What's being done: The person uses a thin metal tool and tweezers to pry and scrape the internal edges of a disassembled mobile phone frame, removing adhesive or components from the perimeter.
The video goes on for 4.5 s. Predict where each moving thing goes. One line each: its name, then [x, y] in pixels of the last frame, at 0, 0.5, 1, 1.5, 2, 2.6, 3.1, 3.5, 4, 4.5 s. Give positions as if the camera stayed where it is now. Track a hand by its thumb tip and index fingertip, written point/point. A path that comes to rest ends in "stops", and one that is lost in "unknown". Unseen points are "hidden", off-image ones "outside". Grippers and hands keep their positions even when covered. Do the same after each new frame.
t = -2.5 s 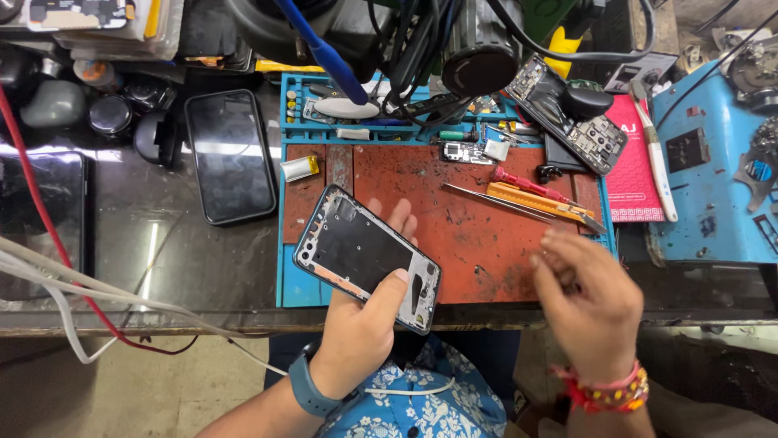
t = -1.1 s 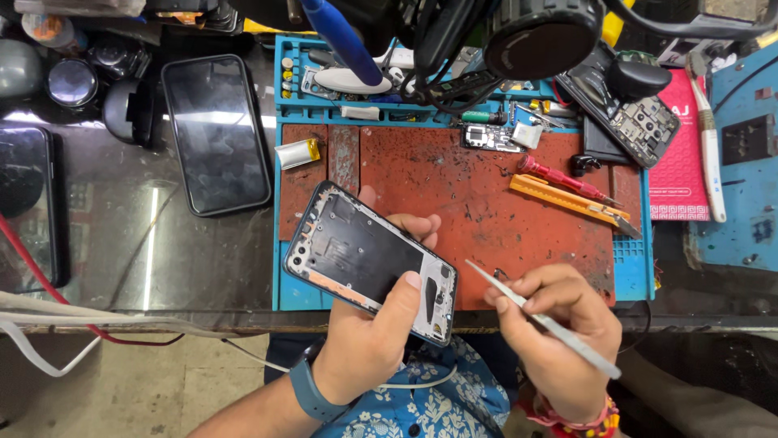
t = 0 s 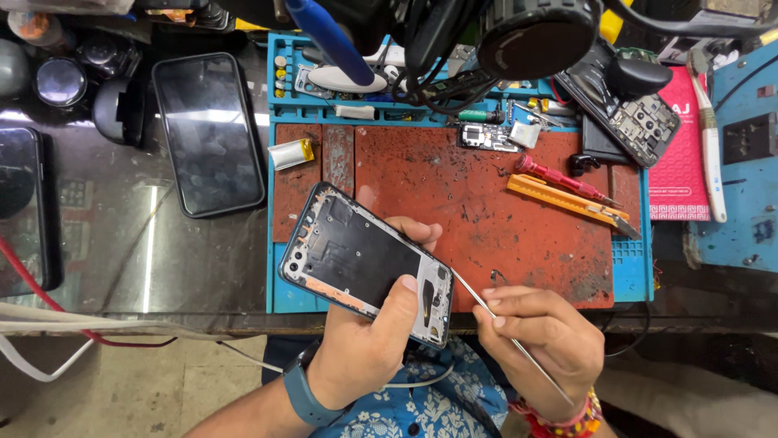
disassembled phone frame: [367, 262] [364, 260] [364, 260] [365, 292] [374, 325] [374, 348] [379, 357] [370, 356] [373, 360] [357, 329]
metal tweezers: [512, 338] [492, 328] [510, 342] [531, 359] [514, 369] [510, 383] [503, 379] [480, 382] [481, 379] [514, 377]
left hand: [408, 281]/[359, 195] [399, 282]/[364, 191] [397, 282]/[369, 195] [408, 298]/[358, 210] [423, 314]/[358, 226] [413, 319]/[339, 266] [417, 332]/[343, 296] [410, 322]/[332, 279] [413, 325]/[335, 280] [409, 312]/[336, 240]
right hand: [476, 313]/[501, 318] [460, 307]/[480, 310] [477, 313]/[503, 324] [496, 337]/[523, 345] [467, 333]/[490, 348] [466, 350]/[488, 366] [457, 340]/[484, 359] [440, 348]/[460, 357] [442, 341]/[462, 351] [474, 342]/[499, 353]

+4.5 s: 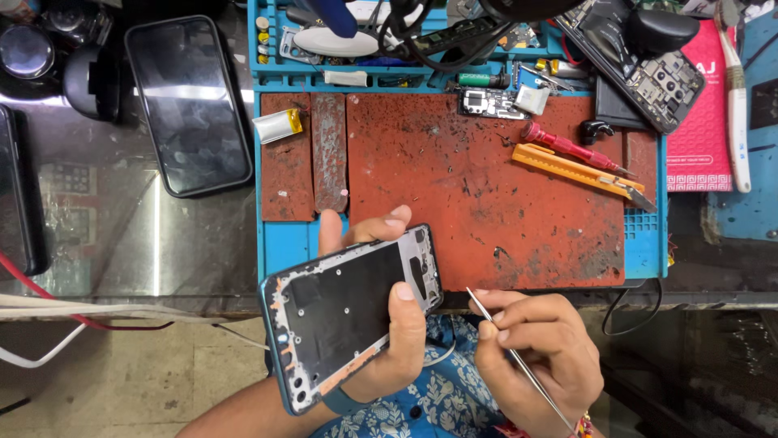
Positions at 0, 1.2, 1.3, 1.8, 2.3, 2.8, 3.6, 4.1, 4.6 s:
disassembled phone frame: [351, 309] [354, 309] [355, 312] [354, 314] [354, 312] [343, 292] [350, 238] stops
metal tweezers: [519, 359] [501, 352] [492, 359] [487, 351] [487, 341] [480, 303] [549, 336] [531, 315] [520, 311]
left hand: [407, 292]/[327, 215] [407, 291]/[330, 217] [406, 292]/[329, 219] [405, 293]/[327, 219] [407, 293]/[336, 215] [398, 285]/[326, 196] [390, 262]/[355, 172] stops
right hand: [477, 322]/[504, 333] [456, 317]/[476, 323] [450, 321]/[474, 329] [442, 305]/[463, 313] [442, 295]/[462, 298] [438, 262]/[454, 266] [492, 279]/[513, 282] [471, 275]/[494, 289] [465, 275]/[486, 281]

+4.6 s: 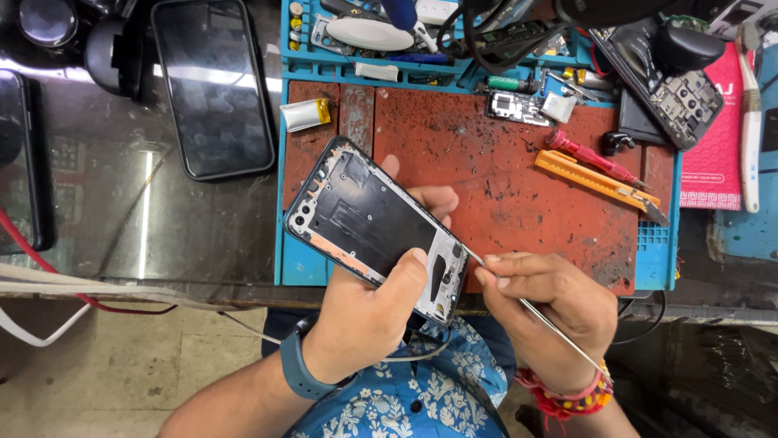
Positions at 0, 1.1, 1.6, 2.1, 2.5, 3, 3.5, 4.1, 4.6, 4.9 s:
disassembled phone frame: [376, 227] [376, 218] [393, 222] [398, 222] [395, 221] [395, 223] [394, 224] stops
metal tweezers: [537, 313] [510, 294] [586, 349] [563, 330] [563, 320] [552, 330] [546, 324] [570, 334] [533, 301] [532, 315]
left hand: [415, 257]/[386, 164] [410, 248]/[393, 157] [422, 252]/[453, 201] [430, 246]/[443, 183] [428, 247]/[446, 184] [425, 250]/[446, 186] [424, 254]/[443, 188] [426, 261]/[448, 188] [428, 279]/[458, 201] [428, 276]/[455, 210]
right hand: [484, 275]/[506, 282] [487, 274]/[460, 239] [544, 290]/[531, 286] [492, 294]/[514, 296] [489, 279]/[513, 287] [484, 283]/[504, 290] [476, 278]/[498, 281] [523, 260]/[524, 262] [486, 227]/[486, 231] [488, 253]/[488, 246]

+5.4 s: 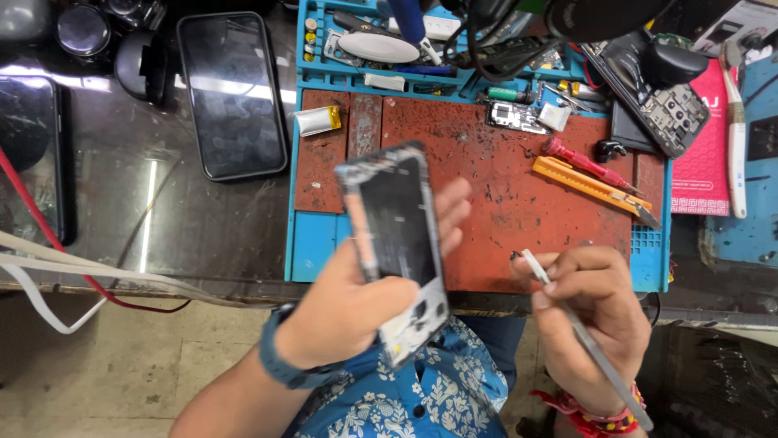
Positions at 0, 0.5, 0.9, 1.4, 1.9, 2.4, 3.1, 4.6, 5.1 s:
disassembled phone frame: [394, 247] [316, 262] [400, 243] [394, 244] [395, 243] [394, 243] [395, 244] [399, 269] [399, 270]
metal tweezers: [586, 338] [648, 301] [588, 337] [522, 339] [520, 336] [513, 326] [540, 357] [485, 254] [472, 262]
left hand: [413, 288]/[432, 184] [349, 309]/[331, 175] [422, 263]/[404, 178] [415, 257]/[368, 153] [414, 256]/[365, 155] [412, 257]/[371, 153] [416, 258]/[371, 150] [403, 275]/[349, 164] [403, 277]/[349, 168]
right hand: [543, 292]/[551, 289] [671, 257]/[594, 222] [531, 303]/[551, 309] [465, 307]/[490, 314] [462, 300]/[488, 308] [457, 293]/[484, 300] [481, 326]/[503, 330] [438, 224]/[454, 229] [429, 227]/[446, 230]

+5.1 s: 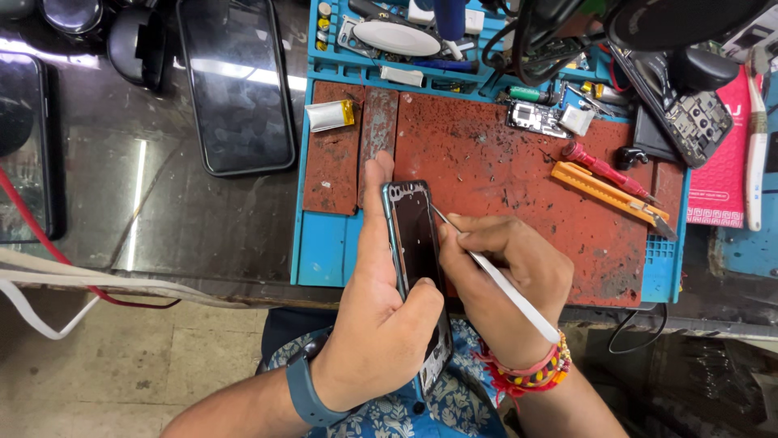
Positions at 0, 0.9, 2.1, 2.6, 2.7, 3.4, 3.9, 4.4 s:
metal tweezers: [494, 273] [496, 289] [527, 262] [523, 275] [523, 275] [518, 275] [497, 264] [500, 255]
right hand: [448, 233]/[467, 238] [447, 246]/[464, 251] [468, 233]/[477, 225] [464, 239]/[472, 233] [463, 240]/[472, 235] [461, 240]/[468, 232] [448, 227]/[455, 219] [443, 220]/[454, 214]

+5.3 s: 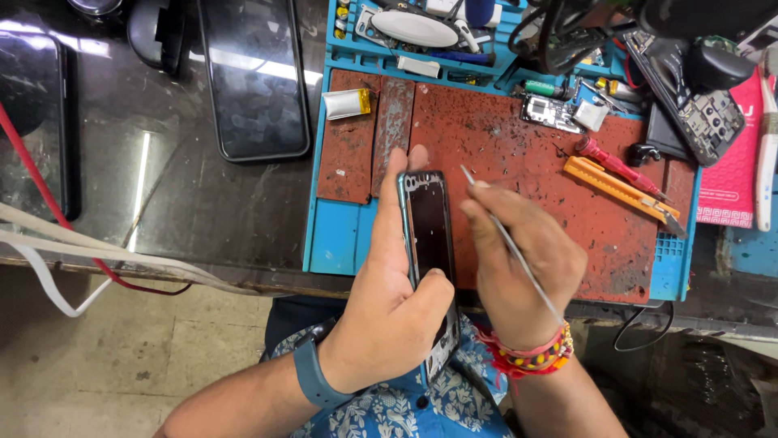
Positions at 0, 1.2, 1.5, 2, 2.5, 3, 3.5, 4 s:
disassembled phone frame: [430, 268] [428, 270] [428, 271] [428, 272] [432, 274] [431, 274] [450, 311] [452, 314]
metal tweezers: [512, 245] [521, 239] [522, 240] [509, 249] [494, 243] [562, 257] [622, 292] [578, 274]
left hand: [434, 277]/[397, 156] [431, 280]/[396, 158] [432, 281]/[396, 158] [432, 283]/[401, 159] [434, 286]/[411, 155] [430, 290]/[407, 158] [438, 317]/[486, 199] [448, 313]/[507, 214]
right hand: [469, 207]/[482, 191] [464, 206]/[471, 191] [463, 206]/[471, 193] [461, 210]/[465, 200] [462, 198]/[477, 169] [538, 182]/[521, 199] [574, 261]/[606, 275] [533, 250]/[563, 263]

